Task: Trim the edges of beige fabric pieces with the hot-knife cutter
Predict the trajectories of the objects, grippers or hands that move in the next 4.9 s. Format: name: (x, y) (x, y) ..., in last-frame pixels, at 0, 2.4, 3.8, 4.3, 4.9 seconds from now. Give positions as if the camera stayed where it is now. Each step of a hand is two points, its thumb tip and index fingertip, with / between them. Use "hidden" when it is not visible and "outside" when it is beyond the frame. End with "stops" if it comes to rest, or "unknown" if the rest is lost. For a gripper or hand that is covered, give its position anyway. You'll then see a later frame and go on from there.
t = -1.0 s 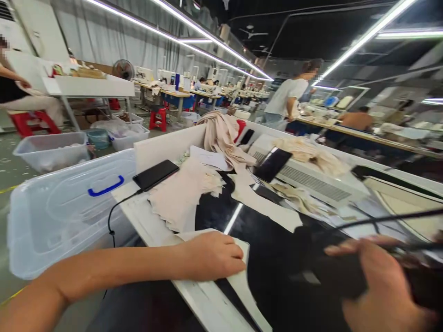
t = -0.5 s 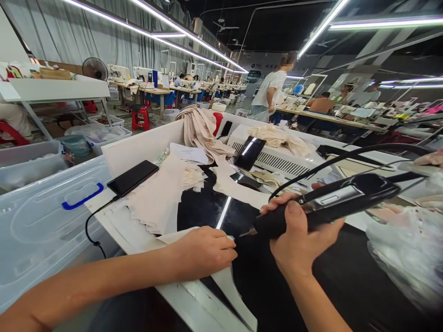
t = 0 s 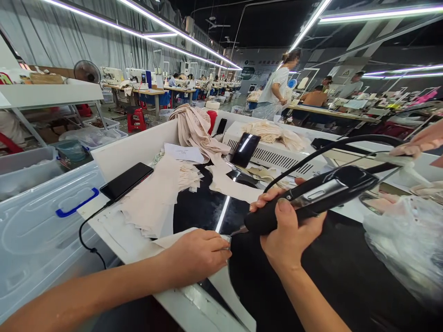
black hot-knife cutter: (311, 199) (311, 202) (312, 204) (311, 202) (321, 202)
beige fabric piece: (206, 266) (213, 259) (207, 264) stops
right hand: (272, 192)/(293, 186) (270, 197)/(300, 191) (266, 196)/(295, 192) (265, 195)/(293, 191) (273, 191)/(299, 188)

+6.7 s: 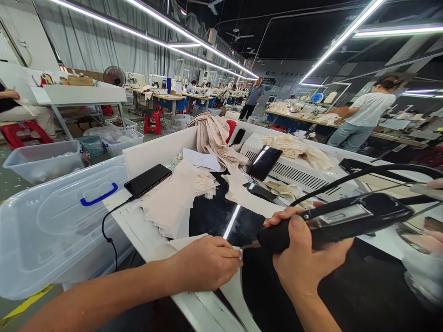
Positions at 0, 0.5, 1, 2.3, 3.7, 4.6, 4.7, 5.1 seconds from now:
black hot-knife cutter: (330, 222) (329, 222) (317, 222) (428, 298) (414, 297) (411, 295) (409, 292) (402, 286)
beige fabric piece: (218, 270) (217, 270) (216, 269) (198, 245) stops
left hand: (237, 266)/(239, 265) (237, 265)/(237, 265) (232, 265)/(238, 268) (239, 306)/(239, 294) (242, 306)/(241, 287) (239, 304)/(239, 284) (239, 303)/(240, 285) (240, 302)/(245, 288)
right hand: (285, 205)/(315, 210) (282, 209)/(308, 209) (280, 206)/(303, 209) (334, 259)/(369, 252) (332, 262)/(362, 253) (326, 260)/(357, 252) (326, 258)/(357, 251) (324, 254)/(355, 249)

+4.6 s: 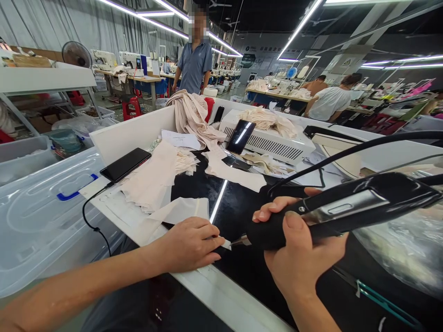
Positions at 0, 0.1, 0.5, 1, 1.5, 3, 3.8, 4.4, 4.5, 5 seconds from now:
black hot-knife cutter: (332, 213) (332, 212) (329, 209) (330, 208) (333, 213) (334, 211) (341, 217) (333, 217) (330, 215) (340, 222)
left hand: (221, 256)/(221, 242) (221, 256)/(222, 242) (221, 254)/(226, 244) (221, 257)/(227, 246) (220, 253)/(226, 243) (222, 258)/(223, 249) (218, 255)/(221, 247) (219, 254)/(224, 245) (219, 253)/(224, 245) (214, 249)/(219, 243)
right hand: (277, 201)/(302, 193) (277, 200)/(303, 193) (277, 198)/(302, 192) (276, 197)/(302, 196) (279, 199)/(307, 193) (275, 196)/(307, 192) (278, 203)/(311, 194) (269, 202)/(303, 194) (268, 200)/(302, 193) (278, 205)/(308, 198)

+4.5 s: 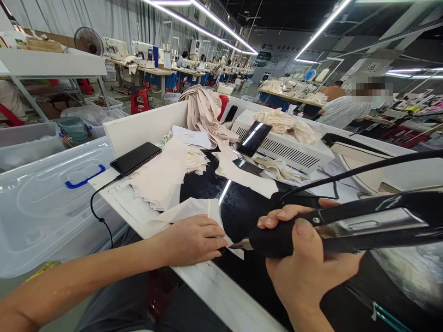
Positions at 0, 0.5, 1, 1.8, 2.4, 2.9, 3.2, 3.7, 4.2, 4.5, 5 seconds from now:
black hot-knife cutter: (350, 229) (360, 237) (356, 225) (334, 211) (330, 210) (324, 207) (331, 206) (319, 204) (325, 212) (328, 219) (322, 217)
beige fabric piece: (194, 215) (193, 214) (200, 212) (188, 243) (193, 247) stops
left hand: (221, 252)/(226, 245) (216, 248)/(222, 242) (207, 232)/(214, 228) (217, 242)/(226, 231) (217, 249)/(222, 235) (211, 246)/(222, 232) stops
right hand: (282, 207)/(319, 203) (293, 213)/(325, 208) (291, 204)/(324, 204) (294, 197)/(303, 196) (290, 199)/(294, 198) (283, 197)/(292, 193) (289, 194)/(295, 192) (280, 193)/(294, 193) (279, 201)/(296, 197) (279, 207)/(296, 201) (273, 204)/(289, 202)

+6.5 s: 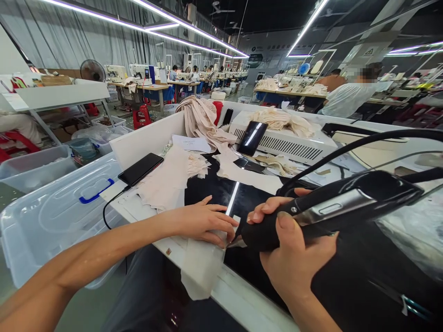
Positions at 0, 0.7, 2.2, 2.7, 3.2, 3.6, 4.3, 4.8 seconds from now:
black hot-knife cutter: (325, 212) (356, 200) (380, 246) (347, 208) (322, 179) (315, 179) (322, 188) (319, 186)
beige fabric piece: (206, 255) (209, 255) (212, 245) (214, 247) (211, 248) stops
left hand: (224, 247)/(227, 246) (210, 247)/(212, 250) (217, 224)/(232, 230) stops
right hand: (269, 202)/(291, 196) (286, 192)/(323, 186) (325, 235)/(340, 221) unknown

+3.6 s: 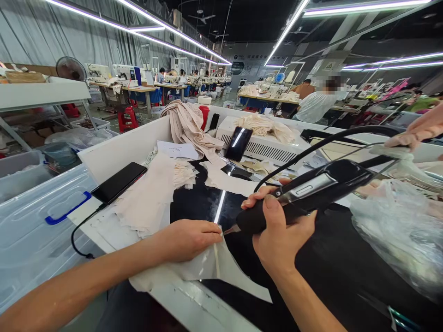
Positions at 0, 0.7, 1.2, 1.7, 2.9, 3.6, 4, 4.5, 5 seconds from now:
black hot-knife cutter: (303, 194) (311, 204) (307, 202) (333, 214) (377, 240) (407, 276) (372, 257) (353, 242) (336, 226)
beige fabric piece: (199, 263) (198, 262) (198, 262) (202, 266) (209, 257) (191, 251) (194, 251) stops
left hand: (205, 239)/(221, 240) (205, 238)/(220, 239) (206, 238)/(219, 240) (213, 248)/(218, 255) (213, 255)/(221, 260) (222, 276)/(227, 278) (224, 277)/(232, 278) (227, 279)/(233, 279) (228, 279)/(235, 270)
right hand: (261, 188)/(277, 185) (265, 195)/(281, 195) (265, 195)/(278, 193) (279, 205)/(292, 201) (298, 220)/(320, 212) (316, 243)/(341, 232) (294, 230)/(322, 221) (287, 223)/(308, 214) (279, 212)/(303, 207)

